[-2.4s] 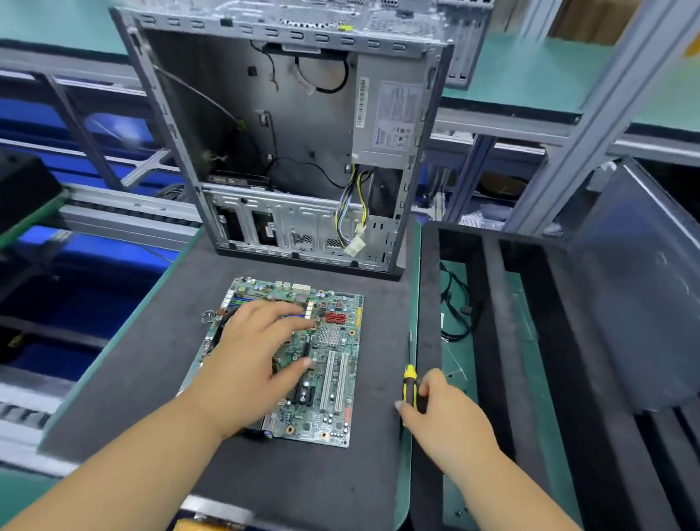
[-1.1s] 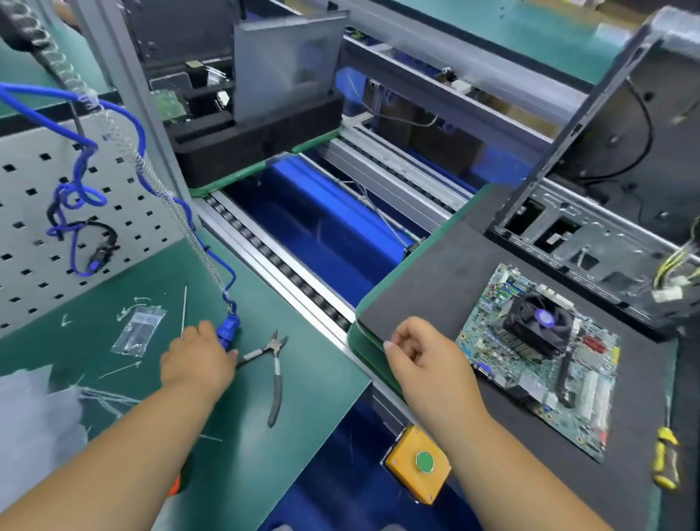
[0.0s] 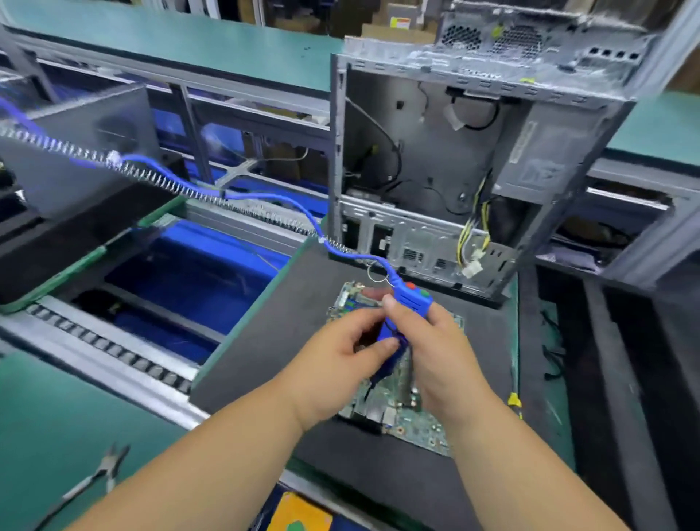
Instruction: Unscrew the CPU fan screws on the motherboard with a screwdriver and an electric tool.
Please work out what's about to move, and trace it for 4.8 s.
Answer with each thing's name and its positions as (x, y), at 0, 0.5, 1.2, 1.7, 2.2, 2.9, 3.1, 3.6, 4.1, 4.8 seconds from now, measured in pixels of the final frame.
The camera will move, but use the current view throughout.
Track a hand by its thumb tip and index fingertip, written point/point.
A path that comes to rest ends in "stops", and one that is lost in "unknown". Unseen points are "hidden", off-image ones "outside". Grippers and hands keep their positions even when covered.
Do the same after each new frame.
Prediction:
blue electric screwdriver: (398, 323) (486, 316) (425, 315) (422, 317) (423, 315) (422, 318) (431, 319) (457, 298) (433, 290) (430, 290)
left hand: (393, 341)/(409, 320) (402, 368)/(390, 313) (398, 373)/(396, 321) (398, 376)/(394, 331) (401, 382)/(397, 333) (401, 381)/(396, 335) (403, 382)/(403, 330) (396, 377)/(395, 315) stops
right hand: (382, 307)/(370, 296) (492, 271)/(465, 292) (430, 280)/(413, 307) (426, 285)/(409, 316) (427, 283)/(411, 317) (425, 286)/(413, 312) (437, 289)/(422, 315) (468, 266)/(442, 295) (441, 257)/(418, 288) (437, 259)/(416, 288)

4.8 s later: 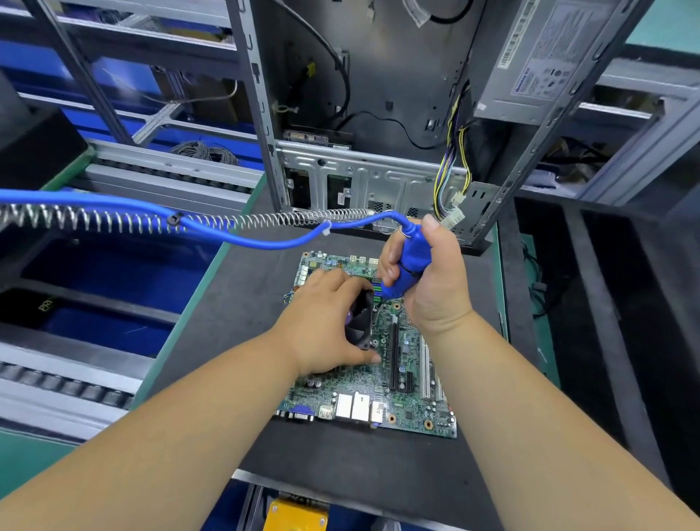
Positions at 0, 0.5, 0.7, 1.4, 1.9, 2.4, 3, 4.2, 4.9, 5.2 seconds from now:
blue electric screwdriver: (410, 263) (402, 259) (406, 255) (412, 243) (422, 257) (444, 285) (400, 321) (390, 273) (284, 289) (284, 290)
left hand: (380, 362)/(370, 288) (385, 359)/(377, 284) (385, 358)/(376, 280) (379, 358)/(366, 287) (372, 361)/(364, 285) (386, 362)/(375, 292) (371, 354)/(368, 297) (310, 337)/(292, 300) (296, 338)/(293, 333) (297, 338)/(293, 335)
right hand: (416, 220)/(392, 261) (402, 220)/(387, 260) (408, 213)/(393, 255) (418, 195)/(394, 242) (423, 203)/(400, 253) (409, 265)/(418, 277) (408, 336)/(413, 329) (365, 240)/(368, 273) (269, 244)/(267, 286) (269, 247)/(266, 288)

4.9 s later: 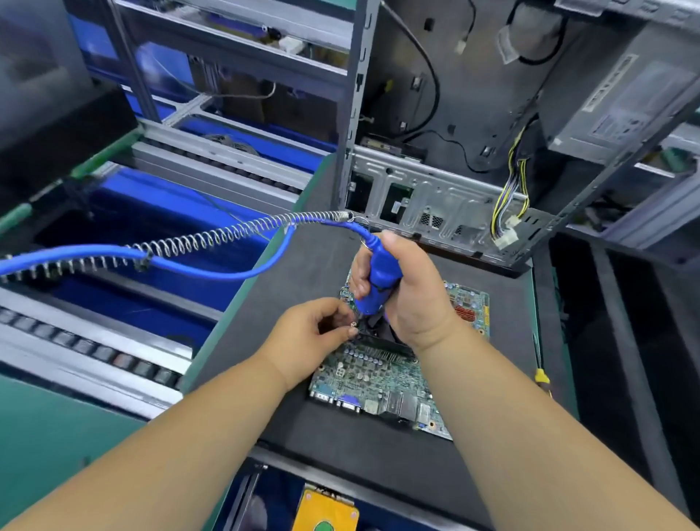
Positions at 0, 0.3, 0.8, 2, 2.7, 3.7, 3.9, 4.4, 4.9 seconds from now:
blue electric screwdriver: (380, 280) (380, 281) (373, 284) (384, 287) (365, 290) (405, 263) (407, 255) (399, 252) (387, 253)
left hand: (352, 332)/(351, 326) (353, 332)/(354, 327) (353, 332)/(355, 325) (355, 336)/(352, 335) (387, 339)/(382, 313) (393, 359)/(388, 286) (360, 313)/(355, 279) (367, 307)/(370, 296) (364, 309)/(365, 302)
right hand: (374, 236)/(360, 276) (375, 239)/(361, 277) (362, 241)/(352, 282) (378, 241)/(365, 286) (347, 248)/(346, 292) (406, 221)/(384, 265) (412, 214)/(391, 255) (401, 212)/(383, 253) (382, 211)/(372, 254)

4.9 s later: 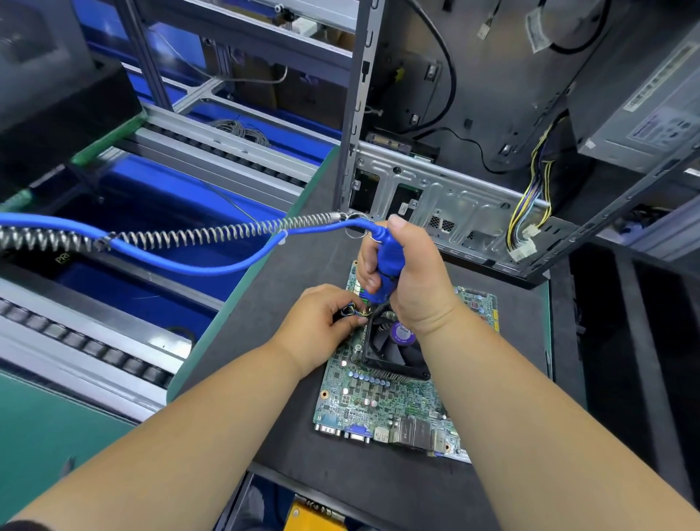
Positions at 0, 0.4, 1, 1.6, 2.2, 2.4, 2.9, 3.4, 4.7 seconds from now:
blue electric screwdriver: (386, 267) (387, 267) (395, 266) (384, 267) (382, 265) (378, 265) (397, 258) (341, 272) outside
left hand: (363, 319)/(364, 311) (360, 318)/(362, 311) (362, 321)/(362, 309) (363, 325)/(359, 317) (362, 326)/(359, 315) (364, 324)/(361, 314) (358, 326)/(370, 302) (363, 308)/(355, 263) outside
right hand: (383, 220)/(370, 268) (383, 227)/(376, 264) (394, 228)/(381, 252) (380, 226)/(367, 270) (379, 226)/(371, 262) (376, 226)/(367, 261) (397, 213)/(376, 254) (324, 242)/(318, 257) outside

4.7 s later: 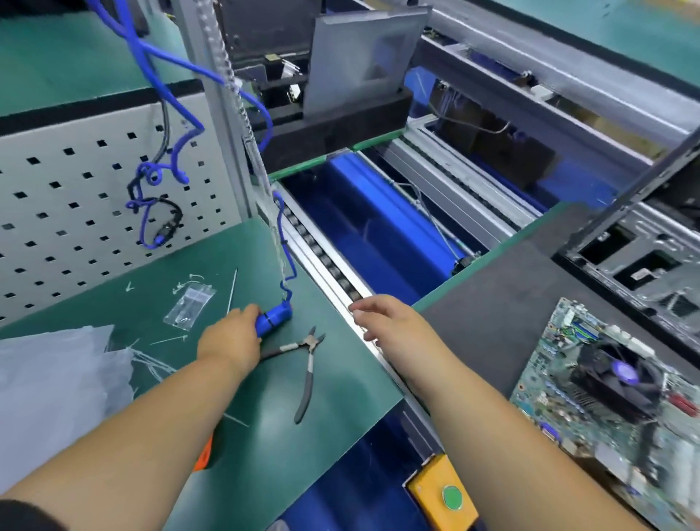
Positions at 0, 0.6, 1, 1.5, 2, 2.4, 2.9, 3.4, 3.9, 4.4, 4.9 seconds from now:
blue electric screwdriver: (262, 325) (328, 324) (323, 313) (245, 334) stops
yellow and black screwdriver: hidden outside outside outside outside outside outside outside (699, 438) (685, 440) (685, 441)
black CPU fan with purple label: (622, 374) (622, 374) (622, 374) (622, 374) (622, 374) (622, 374) (640, 382) (605, 372) (611, 370) (612, 371) (619, 368)
left hand: (258, 335)/(257, 319) (343, 305)/(326, 312) (347, 325)/(336, 329) (281, 338)/(268, 329) (399, 320)/(382, 339) (626, 377)/(642, 355) (698, 405)/outside (631, 428)/(647, 357) (639, 424)/(646, 355) (640, 427)/(645, 360) (649, 418)/(638, 361)
right hand: (357, 308)/(350, 307) (499, 324)/(486, 326) (551, 347)/(536, 346) (424, 326)/(410, 328) (484, 314)/(469, 314) outside outside outside (668, 459)/(669, 432) (668, 465)/(665, 431) (663, 460)/(664, 426)

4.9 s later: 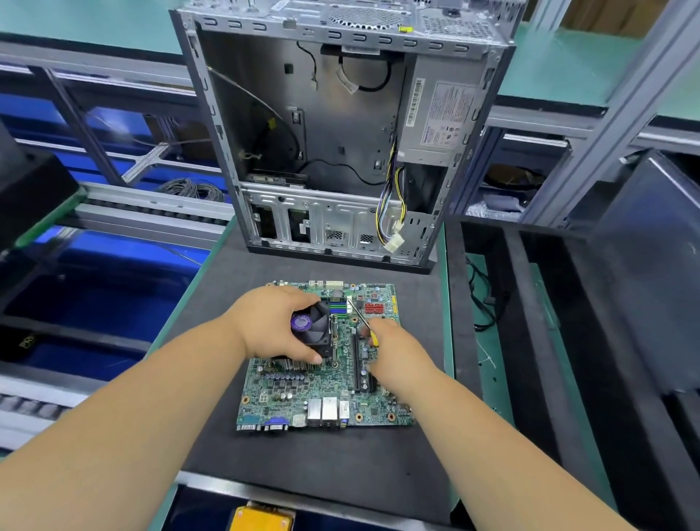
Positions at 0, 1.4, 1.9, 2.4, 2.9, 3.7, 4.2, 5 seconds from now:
yellow and black screwdriver: (374, 339) (280, 285) (255, 281) (256, 281) (253, 282) (233, 273) (225, 272) (219, 269)
left hand: (322, 358)/(318, 305) (265, 330)/(265, 327) (259, 336)/(259, 324) (254, 318)/(259, 319) (266, 327)/(267, 324) stops
right hand: (375, 362)/(365, 335) (286, 294)/(288, 280) (274, 286)/(264, 277) (273, 286)/(264, 276) (271, 285)/(260, 278) (245, 232)/(245, 267) (234, 258)/(242, 273) (230, 247)/(234, 267)

